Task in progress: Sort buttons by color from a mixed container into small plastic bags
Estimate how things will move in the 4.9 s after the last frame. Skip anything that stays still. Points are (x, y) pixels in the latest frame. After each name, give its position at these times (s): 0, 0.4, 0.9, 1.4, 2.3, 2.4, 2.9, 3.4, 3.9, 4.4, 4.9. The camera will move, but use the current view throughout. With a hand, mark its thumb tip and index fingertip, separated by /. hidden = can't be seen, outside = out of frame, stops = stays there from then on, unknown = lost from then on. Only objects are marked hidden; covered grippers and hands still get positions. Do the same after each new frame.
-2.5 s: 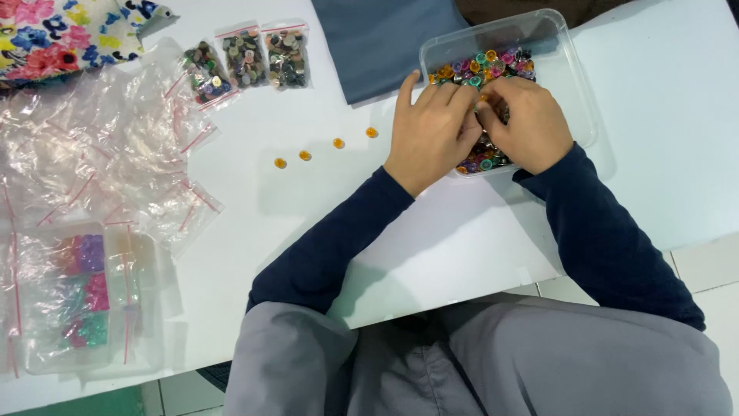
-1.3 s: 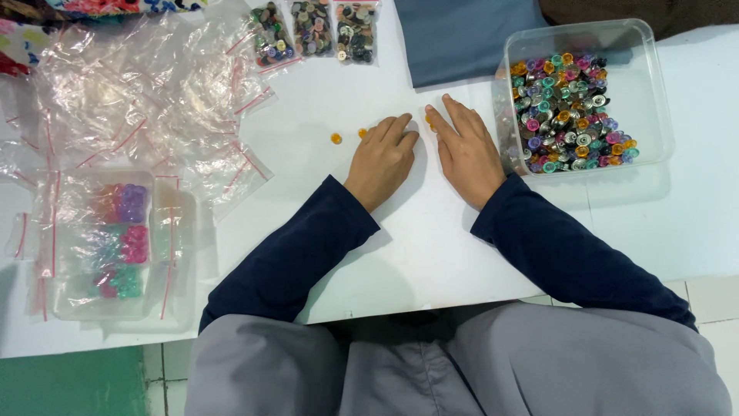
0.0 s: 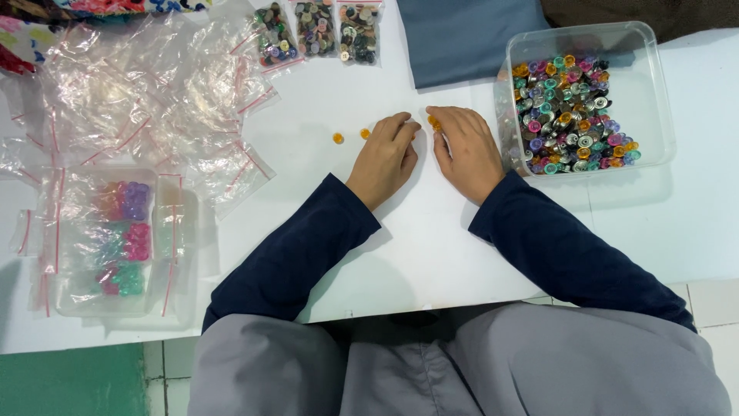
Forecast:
left hand: (406, 144)/(418, 127) (414, 147)/(426, 129) (542, 129)/(552, 104) (535, 124)/(533, 92) (560, 83)/(577, 65) (555, 82)/(578, 64) (564, 81)/(587, 57) (580, 80)/(587, 59) (582, 97)/(594, 79) (573, 81)/(589, 58) (573, 84)/(589, 68)
right hand: (437, 132)/(426, 110) (448, 153)/(445, 120) (554, 127)/(565, 75) (557, 124)/(548, 99) (599, 105)/(571, 75) (597, 107)/(571, 74) (599, 88)/(577, 70) (587, 98)/(576, 68) (592, 93)/(579, 60) (597, 106)/(599, 59) (564, 123)/(555, 112)

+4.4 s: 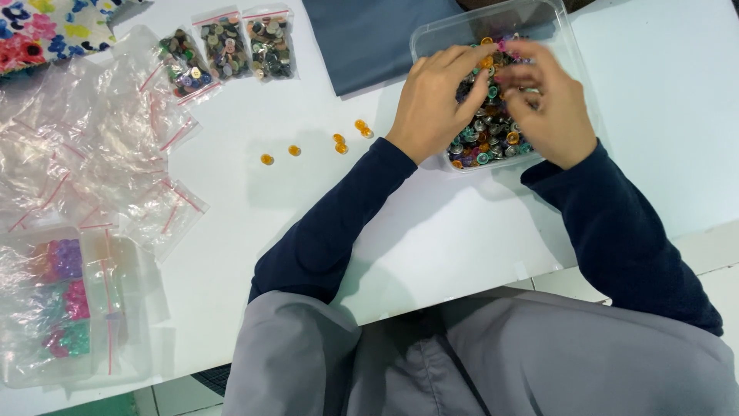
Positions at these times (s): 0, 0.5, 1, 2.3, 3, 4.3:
orange button: hidden (481, 67) (321, 110) (279, 165) hidden hidden
orange button: hidden hidden (402, 127) (307, 159) hidden hidden
left hand: (483, 73)/(495, 47) (482, 78)/(494, 59) (321, 120)/(318, 99) (281, 173)/(280, 161) (288, 169)/(290, 160) (287, 167)/(294, 155)
right hand: (514, 94)/(505, 46) (492, 112)/(482, 103) (390, 134)/(387, 123) (313, 159)/(297, 149) (311, 157)/(300, 146) (323, 155)/(304, 144)

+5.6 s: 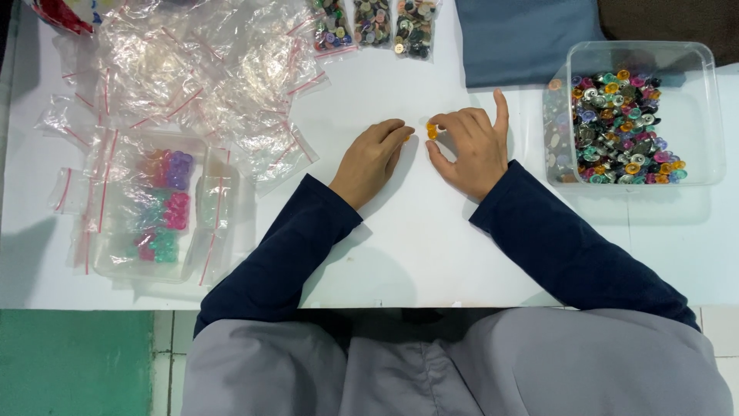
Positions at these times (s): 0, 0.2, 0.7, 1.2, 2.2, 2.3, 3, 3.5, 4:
left hand: (398, 141)/(410, 130) (396, 141)/(410, 128) (470, 141)/(490, 123) (568, 169)/(608, 118) (575, 111)/(593, 105) (585, 115)/(618, 88) (629, 131)/(634, 126) (605, 124)/(616, 111) (624, 106)/(637, 91)
right hand: (427, 139)/(432, 122) (431, 141)/(437, 126) (515, 166)/(515, 153) (588, 167)/(608, 119) (636, 132)/(625, 101) (640, 134)/(621, 103) (651, 135)/(621, 101) (635, 139)/(629, 100) (625, 117)/(624, 110)

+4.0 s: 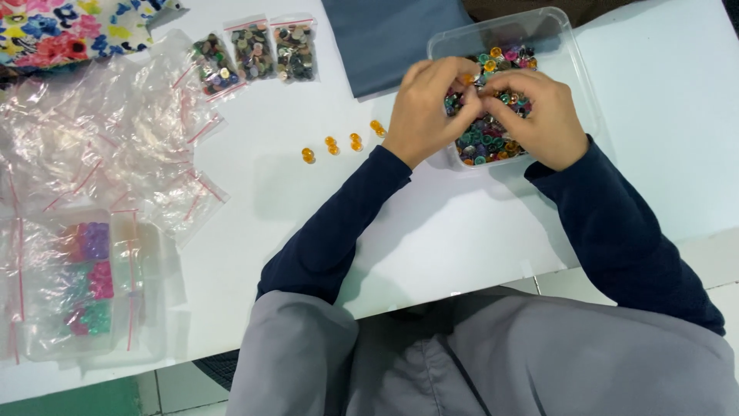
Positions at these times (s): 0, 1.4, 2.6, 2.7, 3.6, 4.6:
small clear zip bag: hidden hidden (181, 199) (182, 199) (278, 204) (281, 208)
pair of orange buttons: (468, 80) (290, 159) (294, 154) stops
left hand: (471, 91)/(476, 76) (278, 172)/(263, 153) (215, 220)/(208, 205) (216, 220)/(207, 204) (276, 166)/(277, 176) (294, 184)/(287, 175)
right hand: (483, 99)/(482, 92) (284, 163)/(277, 155) (215, 200)/(201, 193) (219, 197)/(202, 194) (287, 177)/(284, 165) (288, 186)/(284, 183)

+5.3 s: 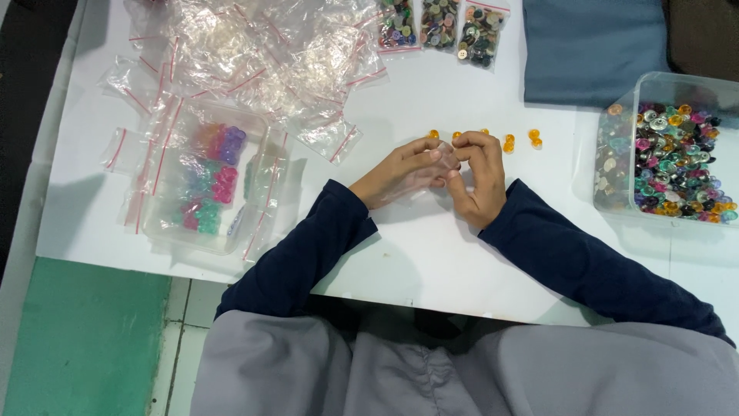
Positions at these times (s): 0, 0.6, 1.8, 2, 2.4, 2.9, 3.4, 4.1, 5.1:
small clear zip bag: (418, 176) (382, 137) (413, 171) (413, 170) (410, 148) (407, 147) (414, 172) (421, 177) (418, 158)
pair of orange buttons: (434, 134) (433, 132) (447, 149) (411, 175) (410, 175) (412, 174) (409, 195) hidden hidden
left hand: (446, 151)/(455, 149) (368, 92)/(411, 102) (436, 154)/(450, 149) (434, 148)/(449, 145) (401, 110)/(436, 116) (393, 105)/(431, 110) (418, 125)/(447, 145) (431, 140)/(457, 157) (405, 118)/(444, 124)
right hand: (453, 167)/(452, 165) (429, 157)/(421, 130) (448, 156)/(445, 141) (454, 155)/(443, 139) (450, 151)/(455, 113) (451, 153)/(448, 140) (462, 147)/(458, 134) (470, 156)/(461, 146) (468, 134)/(466, 123)

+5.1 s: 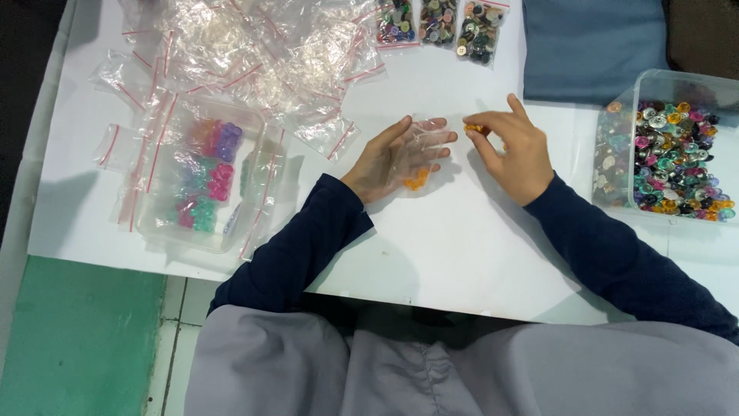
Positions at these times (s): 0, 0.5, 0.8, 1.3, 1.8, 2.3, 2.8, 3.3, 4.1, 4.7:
small clear zip bag: (418, 156) (423, 165) (423, 161) (432, 147) (460, 162) (451, 151) (454, 159) (453, 157) (469, 101) (470, 107)
orange button: (473, 127) (444, 139) hidden hidden hidden hidden hidden hidden hidden hidden
orange button: (509, 144) (509, 144) (509, 144) (508, 146) (511, 116) hidden hidden hidden hidden hidden
orange button: (537, 139) (537, 139) (537, 139) (537, 139) (537, 139) (537, 139) (517, 120) hidden hidden hidden
orange button: (534, 132) (534, 132) (534, 132) (534, 132) (534, 132) (534, 132) (515, 118) hidden hidden hidden
orange button: hidden hidden hidden (505, 144) (510, 115) hidden hidden hidden hidden hidden
orange button: (470, 127) (442, 138) hidden hidden hidden hidden hidden hidden hidden hidden
left hand: (405, 115)/(444, 121) (421, 129)/(452, 138) (414, 122)/(451, 133) (418, 102)/(457, 114) (467, 128)/(498, 138) (441, 106)/(478, 120) (454, 120)/(485, 126) (452, 118)/(479, 124) (448, 119)/(450, 101) (452, 138)/(449, 122)
right hand: (468, 131)/(466, 121) (455, 140)/(437, 135) (482, 124)/(459, 115) (505, 153)/(500, 141) (507, 125)/(507, 108) (519, 132)/(520, 111) (512, 123)/(514, 105) (493, 123)/(487, 109) (465, 115)/(464, 107) (462, 129)/(467, 121)

